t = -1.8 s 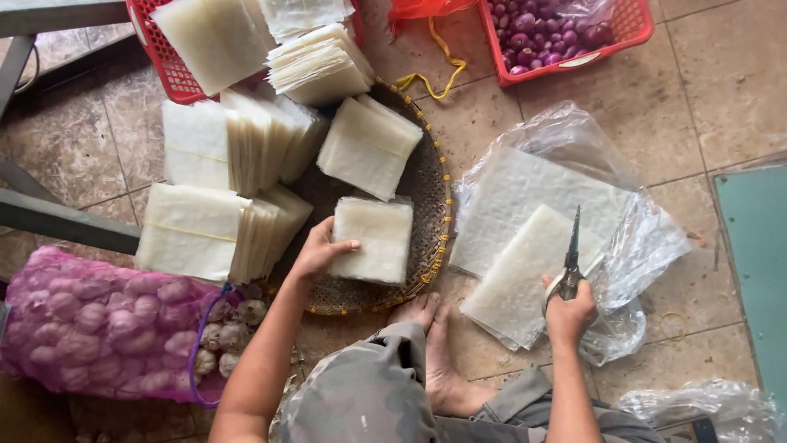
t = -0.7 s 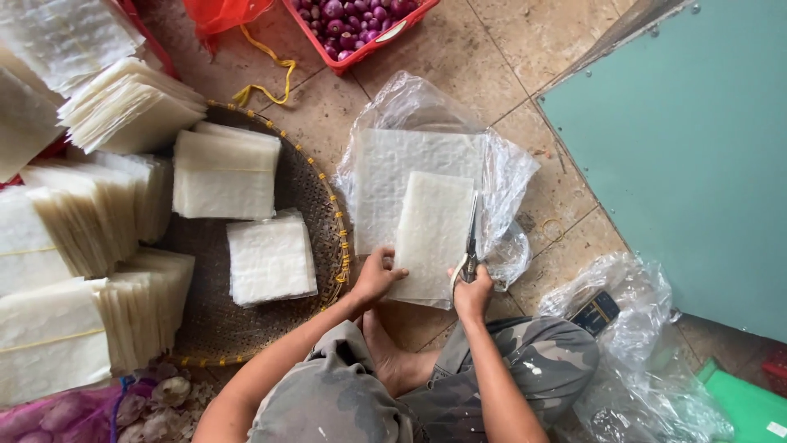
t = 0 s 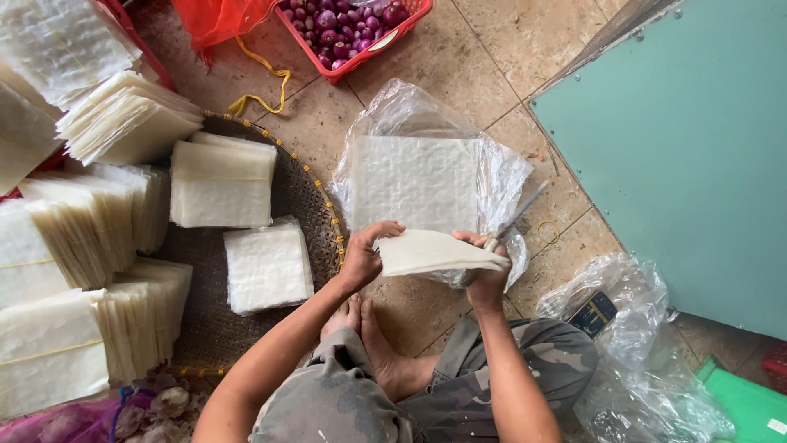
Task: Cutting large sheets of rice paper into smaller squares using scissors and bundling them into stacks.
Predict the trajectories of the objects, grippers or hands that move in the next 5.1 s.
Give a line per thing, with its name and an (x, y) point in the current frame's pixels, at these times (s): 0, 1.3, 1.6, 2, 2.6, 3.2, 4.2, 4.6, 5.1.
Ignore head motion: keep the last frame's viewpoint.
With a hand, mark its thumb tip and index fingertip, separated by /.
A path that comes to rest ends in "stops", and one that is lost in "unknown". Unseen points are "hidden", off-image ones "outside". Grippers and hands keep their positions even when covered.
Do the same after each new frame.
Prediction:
metal scissors: (497, 237) (427, 260) (432, 260) (428, 299) (411, 285) (412, 283) (409, 280) (408, 270) (407, 267)
rectangular rice paper sheets: (437, 252) (396, 227) (395, 222) (383, 208) (398, 219) (401, 213) (400, 223) (394, 237) (396, 238)
left hand: (390, 248)/(400, 235) (373, 253)/(356, 252) (371, 243)/(355, 237) (342, 227)/(331, 212) (362, 234)/(346, 223) (360, 232)/(345, 222) (365, 237)/(350, 229) (366, 246)/(351, 237) (367, 246)/(352, 237)
right hand: (463, 255)/(479, 247) (391, 259)/(412, 263) (401, 260)/(409, 266) (430, 332)/(413, 316) (413, 304)/(398, 300) (402, 295)/(409, 316) (400, 288)/(403, 312) (413, 275)/(395, 294) (404, 272)/(399, 302)

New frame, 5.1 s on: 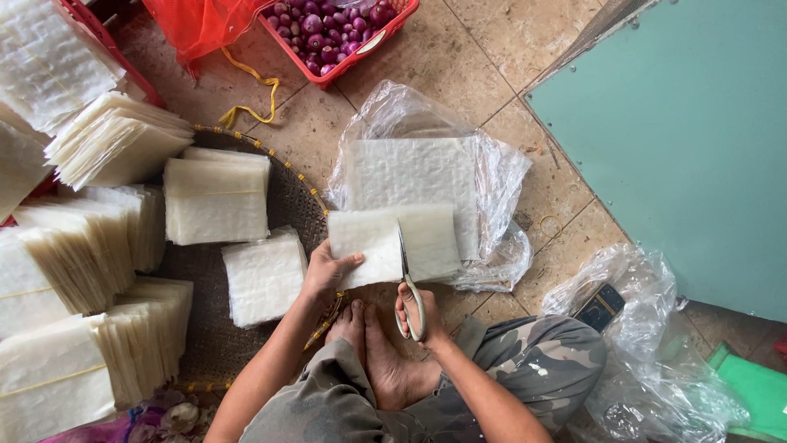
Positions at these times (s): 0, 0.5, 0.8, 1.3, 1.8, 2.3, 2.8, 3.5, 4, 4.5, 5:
metal scissors: (406, 274) (406, 277) (407, 255) (405, 253) (478, 241) (454, 246) (463, 254) (491, 237) (489, 222) (486, 226) (506, 228)
rectangular rice paper sheets: (393, 245) (390, 244) (392, 249) (383, 247) (419, 247) (418, 240) (407, 248) (260, 291) (255, 294) hidden hidden
large square rice paper sheets: (412, 187) (412, 187) (412, 187) (412, 187) (412, 187) (412, 187) (412, 187) (412, 187) (412, 187) (424, 203) (418, 204)
left hand: (364, 255)/(349, 247) (360, 253)/(346, 244) (361, 258)/(349, 247) (359, 254)/(347, 246) (420, 259)/(401, 242) (417, 250)/(387, 223) (396, 261)/(381, 237) (250, 309)/(215, 289) (377, 237)/(353, 201) (384, 223)/(371, 201) (379, 222)/(372, 206)
right hand: (403, 279)/(399, 310) (414, 281)/(393, 309) (412, 245)/(390, 282) (405, 255)/(400, 283) (455, 257)/(466, 255) (447, 263)/(456, 264) (443, 266)/(460, 270) (469, 252)/(483, 245) (481, 239)/(491, 245) (482, 240)/(485, 244) (478, 245)/(490, 238)

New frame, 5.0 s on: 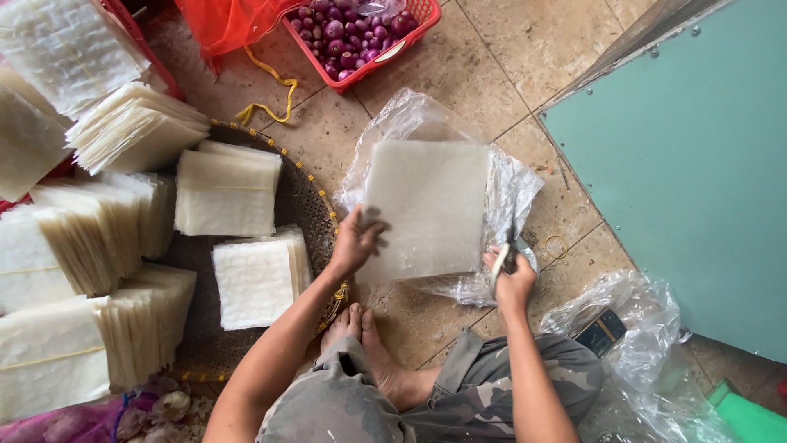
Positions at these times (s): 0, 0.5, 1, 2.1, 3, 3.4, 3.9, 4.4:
metal scissors: (509, 242) (438, 329) (420, 302) (418, 294) (414, 281) (417, 266) (419, 248) (420, 234)
large square rice paper sheets: (424, 210) (399, 179) (402, 192) (416, 220) (405, 233) (406, 238) (403, 242) (394, 246)
left hand: (383, 225)/(378, 209) (350, 210)/(342, 194) (354, 224)/(347, 206) (364, 242)/(360, 225) (366, 249)/(358, 233) (367, 253)/(359, 240) (367, 257)/(360, 243) (365, 261)/(360, 247)
right hand: (480, 256)/(492, 251) (434, 360)/(421, 347) (418, 320)/(408, 332) (417, 308)/(402, 320) (415, 286)/(400, 314) (416, 266)/(402, 300) (401, 229)/(397, 251) (417, 220)/(417, 227)

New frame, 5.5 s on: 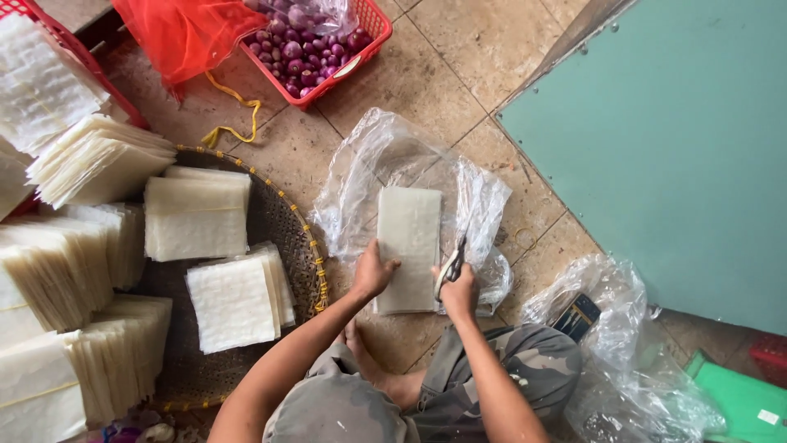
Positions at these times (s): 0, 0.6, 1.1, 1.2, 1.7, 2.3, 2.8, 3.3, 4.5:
metal scissors: (459, 251) (444, 249) (442, 248) (450, 244) (436, 263) (421, 295) (396, 294) stops
large square rice paper sheets: (408, 249) (409, 250) (408, 252) (406, 253) (374, 249) (352, 222) (379, 230) (380, 232) (379, 247)
left hand: (402, 264)/(386, 247) (394, 271)/(370, 252) (399, 274)/(389, 270) (394, 274)/(386, 265) (324, 290)/(336, 267) (311, 258)/(305, 245) (332, 260)/(329, 245) (334, 260)/(331, 247) (342, 267)/(334, 257)
right hand: (429, 271)/(447, 276) (426, 276)/(445, 275) (427, 275)/(442, 274) (425, 273)/(445, 274) (397, 274)/(419, 274) (418, 316)/(415, 323) (406, 304)/(389, 314) (394, 316)/(394, 330) (384, 300)/(391, 323)

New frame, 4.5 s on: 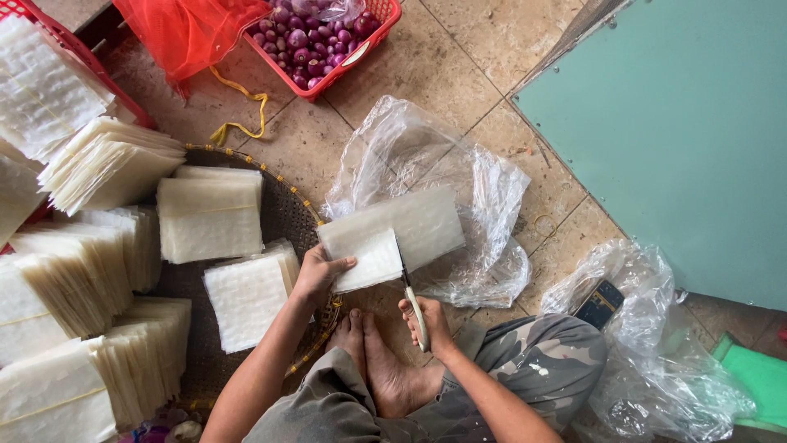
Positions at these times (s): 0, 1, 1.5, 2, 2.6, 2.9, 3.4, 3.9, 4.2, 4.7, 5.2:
metal scissors: (408, 287) (402, 268) (396, 253) (399, 252) (468, 232) (466, 239) stops
large square rice paper sheets: (391, 239) (387, 247) (379, 251) (372, 253) (407, 242) (410, 242) (415, 249) (252, 306) (256, 302) hidden hidden
left hand: (354, 261)/(346, 250) (352, 265)/(343, 254) (345, 269)/(338, 255) (343, 265)/(337, 256) (404, 253)/(384, 240) (403, 255)/(373, 230) (408, 267)/(395, 250) (241, 325)/(214, 304) (240, 314)/(196, 302) (234, 289)/(232, 294) (256, 301)/(239, 304)
right hand: (398, 293)/(405, 315) (400, 271)/(397, 299) (402, 241)/(389, 279) (400, 250)/(396, 282) (460, 259)/(477, 251) (424, 256)/(447, 233) (421, 260)/(446, 234) (276, 322)/(290, 285) (263, 303)/(303, 266) (267, 305)/(301, 267) (269, 312)/(295, 278)

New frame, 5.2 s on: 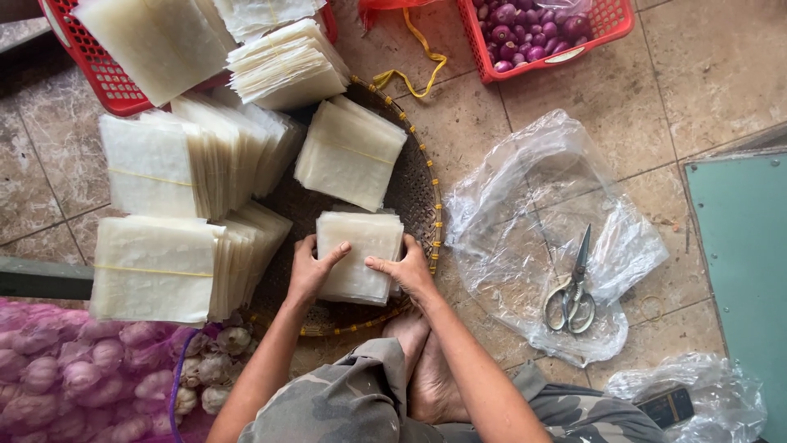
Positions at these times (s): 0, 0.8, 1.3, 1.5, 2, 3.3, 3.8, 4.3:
stack of small rice paper squares: (358, 257) (363, 264) (359, 272) (362, 273) (371, 273) (374, 271) (394, 277) (420, 293)
left hand: (352, 248)/(328, 242) (353, 269)/(314, 235) (355, 292)/(319, 245) (367, 292)/(327, 247) (378, 304)/(325, 246) (377, 284)/(345, 257) (404, 305)/(370, 260) (401, 309)/(389, 289)
right hand: (362, 265)/(388, 242) (363, 281)/(389, 246) (372, 284)/(383, 235) (380, 286)/(387, 228) (395, 284)/(399, 225) (397, 275)/(399, 226) (400, 301)/(421, 260) (435, 321)/(454, 269)

